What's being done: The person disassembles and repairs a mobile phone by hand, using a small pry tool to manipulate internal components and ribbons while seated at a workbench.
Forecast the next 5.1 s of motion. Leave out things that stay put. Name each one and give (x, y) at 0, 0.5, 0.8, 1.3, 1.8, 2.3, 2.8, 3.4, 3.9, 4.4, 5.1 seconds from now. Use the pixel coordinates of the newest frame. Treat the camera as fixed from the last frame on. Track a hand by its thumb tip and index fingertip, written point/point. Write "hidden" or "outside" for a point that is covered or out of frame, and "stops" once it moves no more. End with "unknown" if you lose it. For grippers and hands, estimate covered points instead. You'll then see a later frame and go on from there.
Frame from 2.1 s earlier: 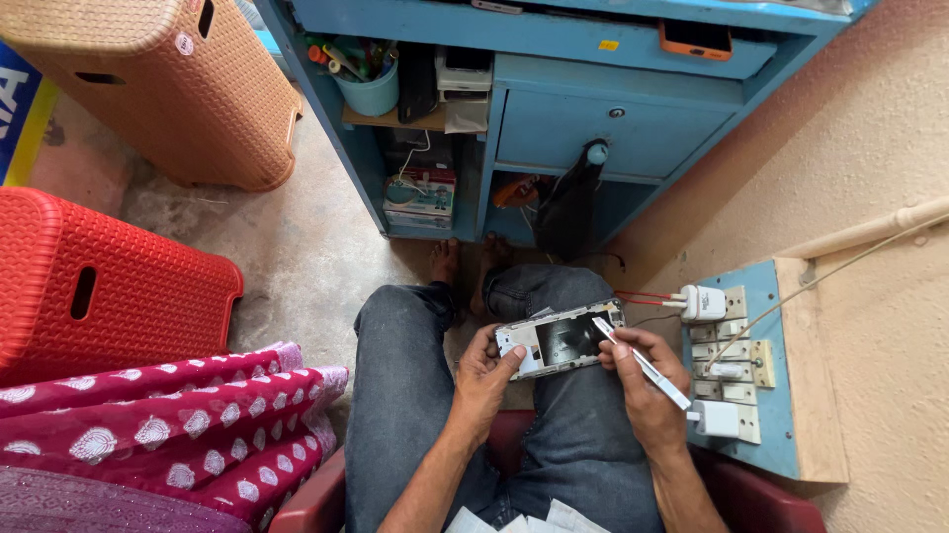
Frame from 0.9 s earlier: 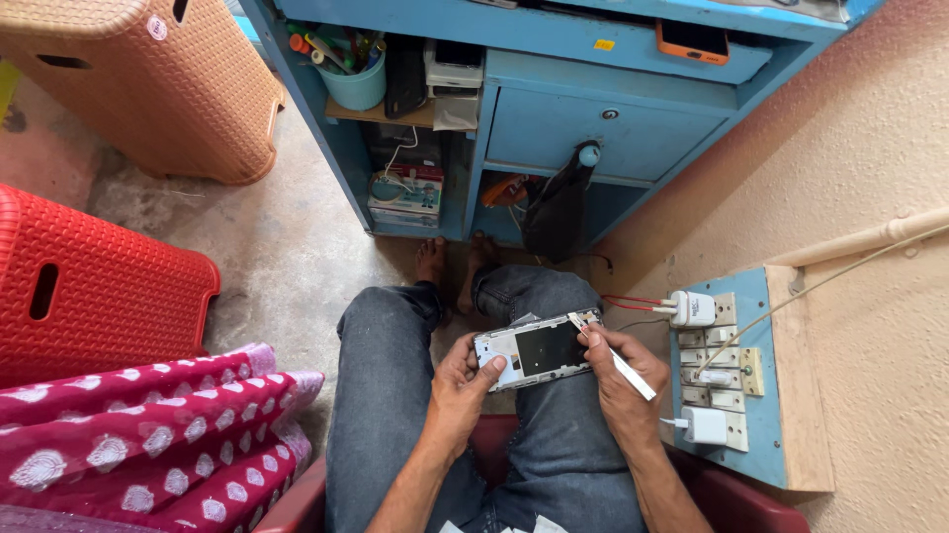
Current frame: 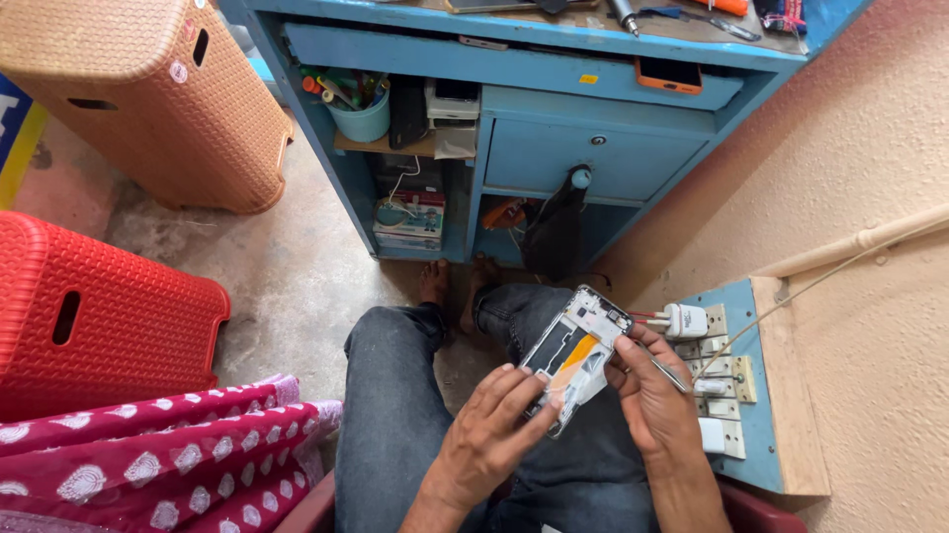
disassembled phone frame: (572, 355) (575, 347) (576, 353) (567, 362) (559, 351) (556, 352) (556, 356) (577, 330) (587, 325) (609, 339) (590, 351)
thin metal pry tool: (663, 369) (652, 376) (644, 371) (631, 350) (603, 377) (594, 378) (599, 377) (621, 369) (621, 374) (630, 389) (581, 359)
left hand: (543, 421)/(559, 398) (578, 388)/(566, 373) (564, 374)/(556, 369) (555, 356)/(550, 357) (549, 346)/(545, 351) (545, 354)/(541, 354) (538, 346)/(534, 347) (570, 391)/(546, 353) (545, 375)/(534, 371) (554, 367)/(544, 354) (542, 377)/(539, 361)
right hand: (626, 341)/(625, 326) (616, 346)/(629, 335) (612, 347)/(621, 332) (602, 342)/(603, 317) (563, 370)/(578, 345) (564, 366)/(571, 348) (566, 370)/(564, 348) (584, 349)/(589, 331) (584, 353)/(593, 333) (588, 370)/(596, 345) (574, 364)/(565, 348)

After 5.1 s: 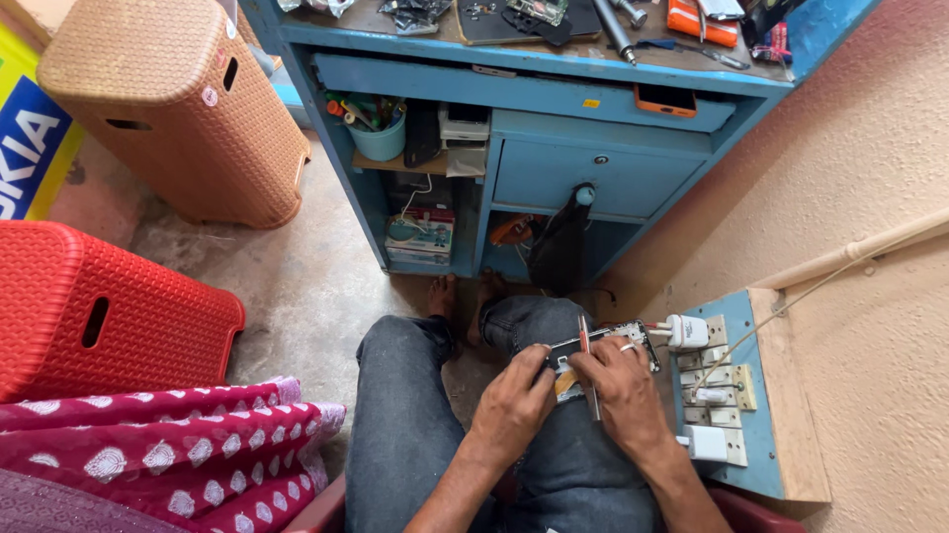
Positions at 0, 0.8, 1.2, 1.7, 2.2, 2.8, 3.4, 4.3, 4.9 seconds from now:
disassembled phone frame: (598, 360) (587, 376) (591, 374) (590, 376) (589, 382) (586, 396) (583, 402) stops
thin metal pry tool: (589, 367) (593, 393) (600, 394) (601, 394) (595, 409) (598, 408) (598, 408) (580, 404) (583, 403)
left hand: (551, 385)/(548, 369) (549, 394)/(563, 380) (554, 398)/(563, 384) (557, 390)/(565, 370) (545, 402)/(535, 350) (553, 411)/(535, 355) (548, 403)/(547, 377) (540, 402)/(534, 396) (552, 409)/(543, 395)
right hand: (582, 373)/(573, 357) (582, 395)/(573, 378) (582, 402)/(572, 384) (579, 400)/(577, 385) (573, 426)/(569, 397) (581, 407)/(580, 394) (588, 414)/(581, 401) (573, 415)/(564, 403) (577, 414)/(568, 402)

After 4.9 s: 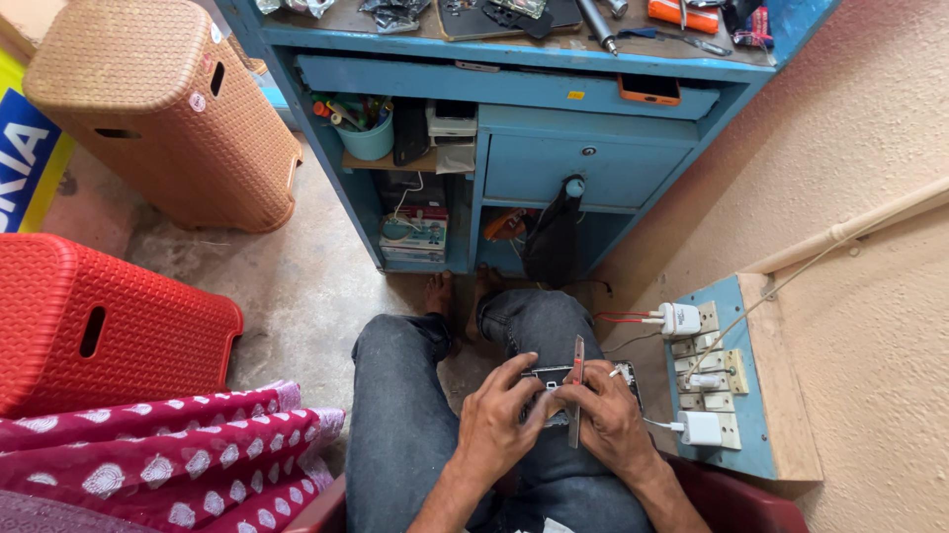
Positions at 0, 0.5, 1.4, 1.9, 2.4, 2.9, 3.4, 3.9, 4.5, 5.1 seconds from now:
thin metal pry tool: (575, 391) (582, 382) (585, 370) (655, 361) (639, 353) (646, 407) (632, 404) (638, 401) (626, 402) (657, 375)
left hand: (544, 397)/(535, 383) (529, 384)/(520, 377) (550, 393)/(530, 363) (544, 386)/(535, 363) (542, 386)/(534, 363) (530, 376)/(524, 353) stops
right hand: (570, 402)/(560, 390) (559, 390)/(564, 374) (566, 376)/(572, 371) (613, 369)/(632, 355) (609, 360)/(613, 346) (632, 402)/(627, 388) (614, 403)/(615, 379) (620, 395)/(622, 375) (607, 395)/(608, 376) (639, 427)/(654, 374)

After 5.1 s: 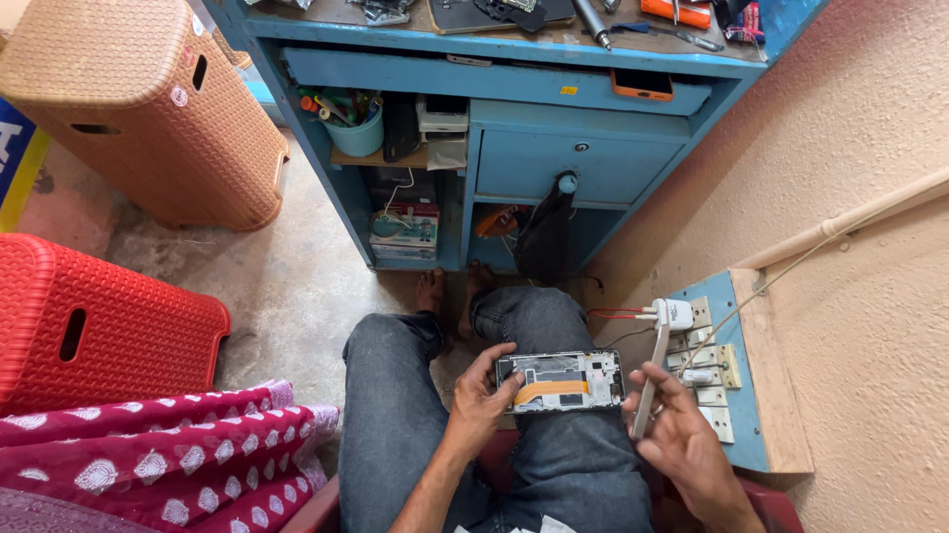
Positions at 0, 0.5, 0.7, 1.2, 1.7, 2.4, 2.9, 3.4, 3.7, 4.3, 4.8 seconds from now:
thin metal pry tool: (652, 373) (623, 383) (615, 383) (599, 390) (601, 384) (600, 379) (573, 372) (590, 358) (571, 371) (582, 349) (567, 379)
right hand: (635, 426)/(649, 373) (632, 398)/(613, 397) (625, 400)/(608, 390) (608, 407)/(598, 379) (607, 401)/(595, 372) (608, 390)/(606, 376) (576, 382)/(567, 359) (580, 369)/(571, 353) (574, 383)/(564, 358) (580, 355)/(574, 341) (579, 395)/(571, 372)

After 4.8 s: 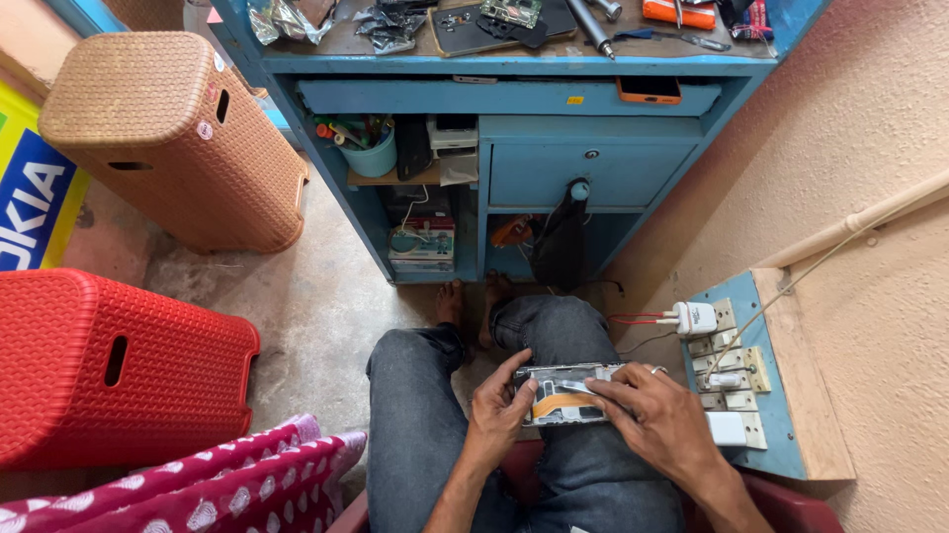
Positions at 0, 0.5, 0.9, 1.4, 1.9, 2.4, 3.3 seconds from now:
disassembled phone frame: (572, 394) (570, 395) (570, 393) (572, 391) (571, 391) (573, 390) (591, 401)
thin metal pry tool: (586, 388) (585, 383) (587, 382) (581, 384) (577, 386) (564, 397) (568, 411)
left hand: (533, 382)/(528, 354) (530, 380)/(526, 352) (531, 380)/(526, 349) (532, 380)/(526, 351) (531, 381)/(524, 351) (527, 380)/(522, 352) (536, 399)/(529, 373)
right hand: (599, 403)/(590, 380) (598, 396)/(592, 376) (597, 393)/(591, 372) (593, 391)/(585, 376) (587, 397)/(578, 378) (579, 420)/(574, 400) (589, 433)/(578, 416)

